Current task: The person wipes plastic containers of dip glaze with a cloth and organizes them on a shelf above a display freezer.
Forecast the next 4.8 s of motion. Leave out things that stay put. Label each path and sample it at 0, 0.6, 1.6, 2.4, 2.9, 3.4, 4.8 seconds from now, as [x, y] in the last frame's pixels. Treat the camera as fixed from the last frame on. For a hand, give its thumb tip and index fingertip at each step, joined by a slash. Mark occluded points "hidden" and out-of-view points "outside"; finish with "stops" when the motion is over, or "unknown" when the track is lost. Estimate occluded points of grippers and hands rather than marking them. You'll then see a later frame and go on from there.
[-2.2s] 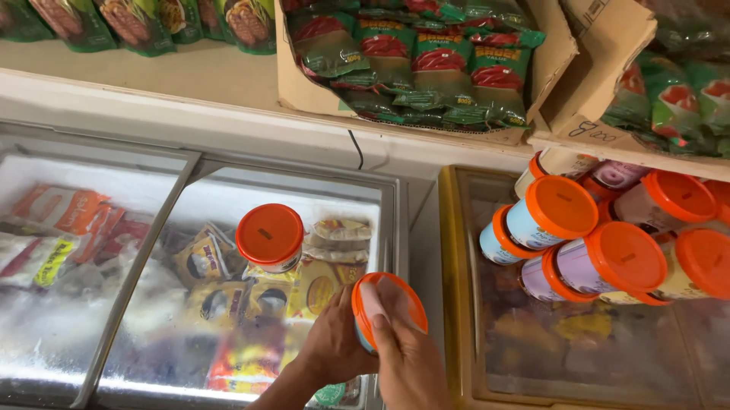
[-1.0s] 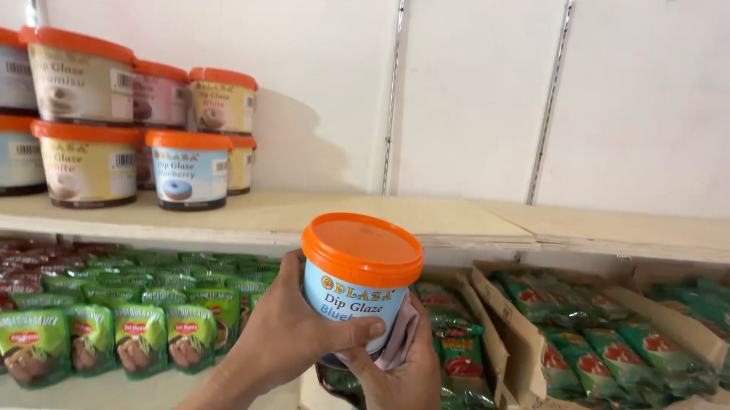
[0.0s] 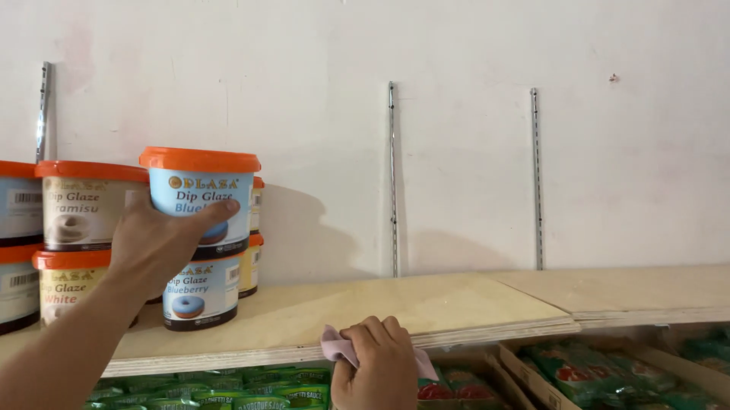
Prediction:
blueberry dip glaze tub with orange lid: [201, 203] [201, 200] [194, 197] [195, 204] [196, 224] hidden hidden
pale pink cloth: [339, 346] [344, 338] [345, 334] [340, 338] outside outside outside
left hand: [231, 208]/[171, 200] [227, 208]/[172, 202] [225, 226]/[164, 221] [231, 242]/[155, 232] outside unknown
right hand: [351, 357]/[348, 343] [357, 344]/[357, 338] [359, 341]/[359, 337] [351, 342]/[353, 339] outside/[343, 395] outside outside

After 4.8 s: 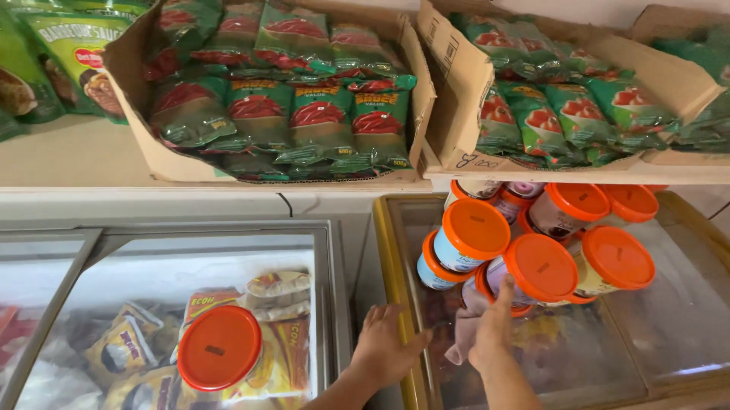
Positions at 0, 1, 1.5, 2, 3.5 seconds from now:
pale pink cloth: [468, 321] [463, 310] [375, 330] [316, 328] [402, 334]
light blue glaze tub with orange lid: [470, 235] [477, 253] [359, 260] [294, 268] [263, 262]
light blue glaze tub with orange lid: [439, 265] [383, 290] [343, 308] [282, 301] [259, 293]
left hand: [424, 334]/[399, 303] [466, 257]/[447, 242] [350, 275]/[327, 252] [279, 286]/[254, 276] unknown
right hand: [513, 278]/[478, 287] [501, 267]/[485, 259] [402, 263]/[379, 265] [335, 264]/[310, 268] [432, 310]/[412, 316]

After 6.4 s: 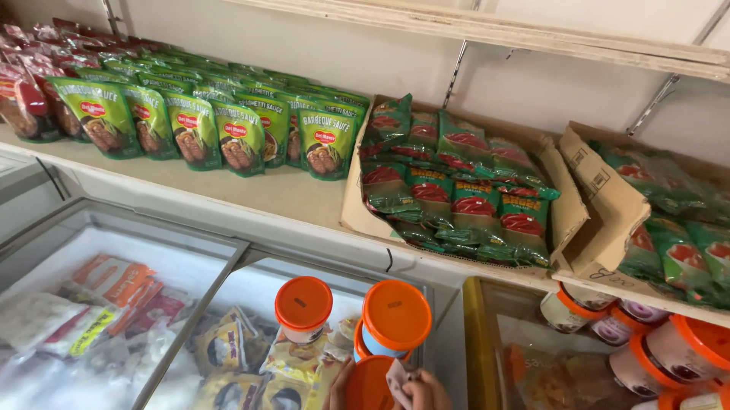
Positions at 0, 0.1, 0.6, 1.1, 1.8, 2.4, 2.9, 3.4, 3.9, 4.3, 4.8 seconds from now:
pale pink cloth: [399, 382] [399, 373] [380, 373] [416, 375] [358, 360] [397, 374] [401, 370] [405, 365] [385, 345] [393, 401] [395, 391]
left hand: [347, 362]/[352, 352] [361, 377]/[353, 356] [372, 377]/[360, 361] outside/[356, 342] outside/[361, 349] outside/[350, 346] outside/[351, 345] outside/[350, 345] outside/[350, 343] outside/[353, 343] outside/[348, 340]
right hand: [400, 409]/[408, 396] [393, 383]/[399, 371] [381, 377]/[381, 361] [417, 383]/[422, 376] [351, 355]/[364, 354] [380, 368]/[401, 359] [389, 379]/[389, 340] [411, 357]/[415, 349] [379, 355]/[382, 343] outside/[397, 391] [392, 396]/[399, 383]

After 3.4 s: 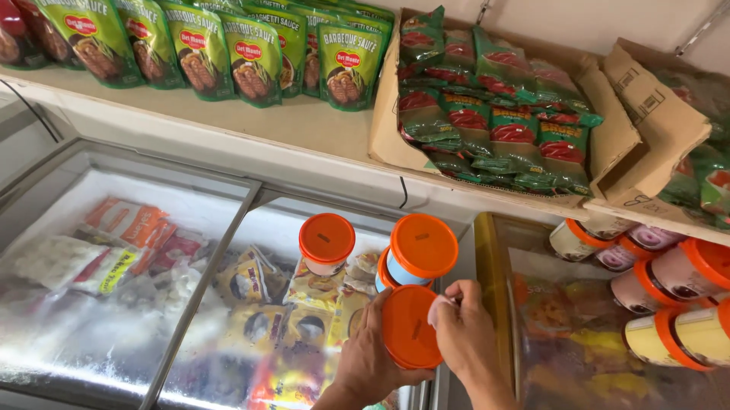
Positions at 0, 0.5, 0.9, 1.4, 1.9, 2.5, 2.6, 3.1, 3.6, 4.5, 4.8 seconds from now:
pale pink cloth: [439, 309] [419, 291] [427, 340] [431, 332] [399, 323] [429, 379] [426, 381] hidden hidden hidden hidden
purple taro dip glaze tub with orange lid: [413, 327] [409, 326] [414, 327] [417, 329] [423, 326] [430, 320] [429, 320] [434, 347] [429, 327] outside outside
left hand: [429, 377]/[385, 291] [427, 368]/[384, 289] [430, 369]/[386, 289] [424, 365]/[382, 287] [421, 364]/[396, 292] [439, 358]/[397, 283] [437, 356]/[394, 281] [438, 337]/[408, 286] [443, 318]/[394, 256] outside outside
right hand: [445, 301]/[448, 294] [414, 300]/[416, 288] [430, 348]/[431, 332] [429, 336]/[435, 325] [396, 327]/[395, 315] [447, 374]/[456, 366] [441, 375]/[445, 367] [477, 284]/[486, 267] [479, 312]/[474, 299] outside outside

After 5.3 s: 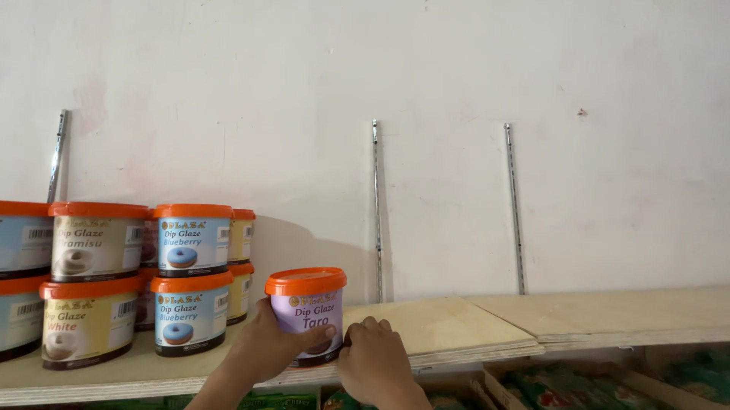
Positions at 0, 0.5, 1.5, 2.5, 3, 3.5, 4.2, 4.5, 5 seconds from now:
purple taro dip glaze tub with orange lid: [307, 315] [289, 292] [284, 288] [284, 284] [284, 282] [284, 282] [284, 282] [284, 282] hidden
left hand: [328, 329]/[278, 307] [303, 311]/[262, 290] [300, 309]/[261, 286] [297, 304]/[264, 280] [304, 312]/[289, 322] [300, 320]/[294, 326] outside outside outside
right hand: [346, 353]/[353, 350] [344, 345]/[350, 339] [345, 353]/[348, 334] [347, 349]/[348, 325] [335, 341]/[341, 321] [342, 346]/[338, 325] outside outside outside

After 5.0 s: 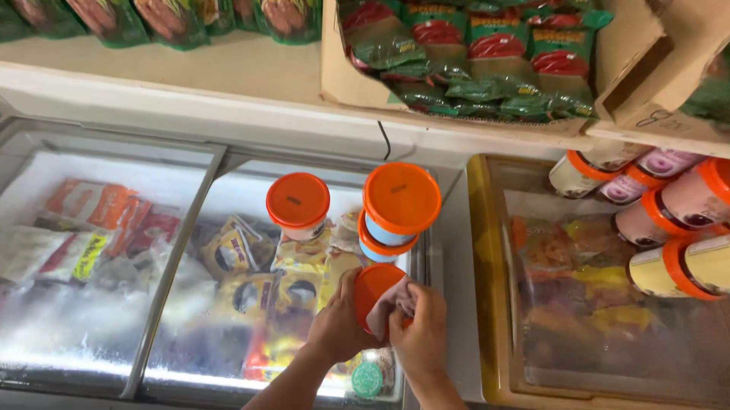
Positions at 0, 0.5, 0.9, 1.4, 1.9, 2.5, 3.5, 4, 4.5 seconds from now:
pale pink cloth: [391, 305] [360, 289] [398, 290] [396, 282] [390, 311] [333, 335] [398, 307] hidden hidden
purple taro dip glaze tub with orange lid: [380, 301] [387, 294] [377, 298] [375, 292] [376, 295] [379, 296] [359, 306] [360, 262] [406, 162]
left hand: [385, 328]/[356, 262] [382, 333]/[364, 280] [392, 334]/[357, 274] [388, 334]/[356, 275] [386, 326]/[356, 275] [383, 319]/[368, 276] [354, 294]/[356, 279] [360, 271]/[352, 235] [418, 179]/[382, 97]
right hand: [399, 306]/[406, 286] [368, 278]/[370, 271] [400, 288]/[408, 283] [402, 290]/[413, 281] [384, 317]/[389, 307] [353, 325]/[357, 299] [409, 312]/[402, 294] unknown

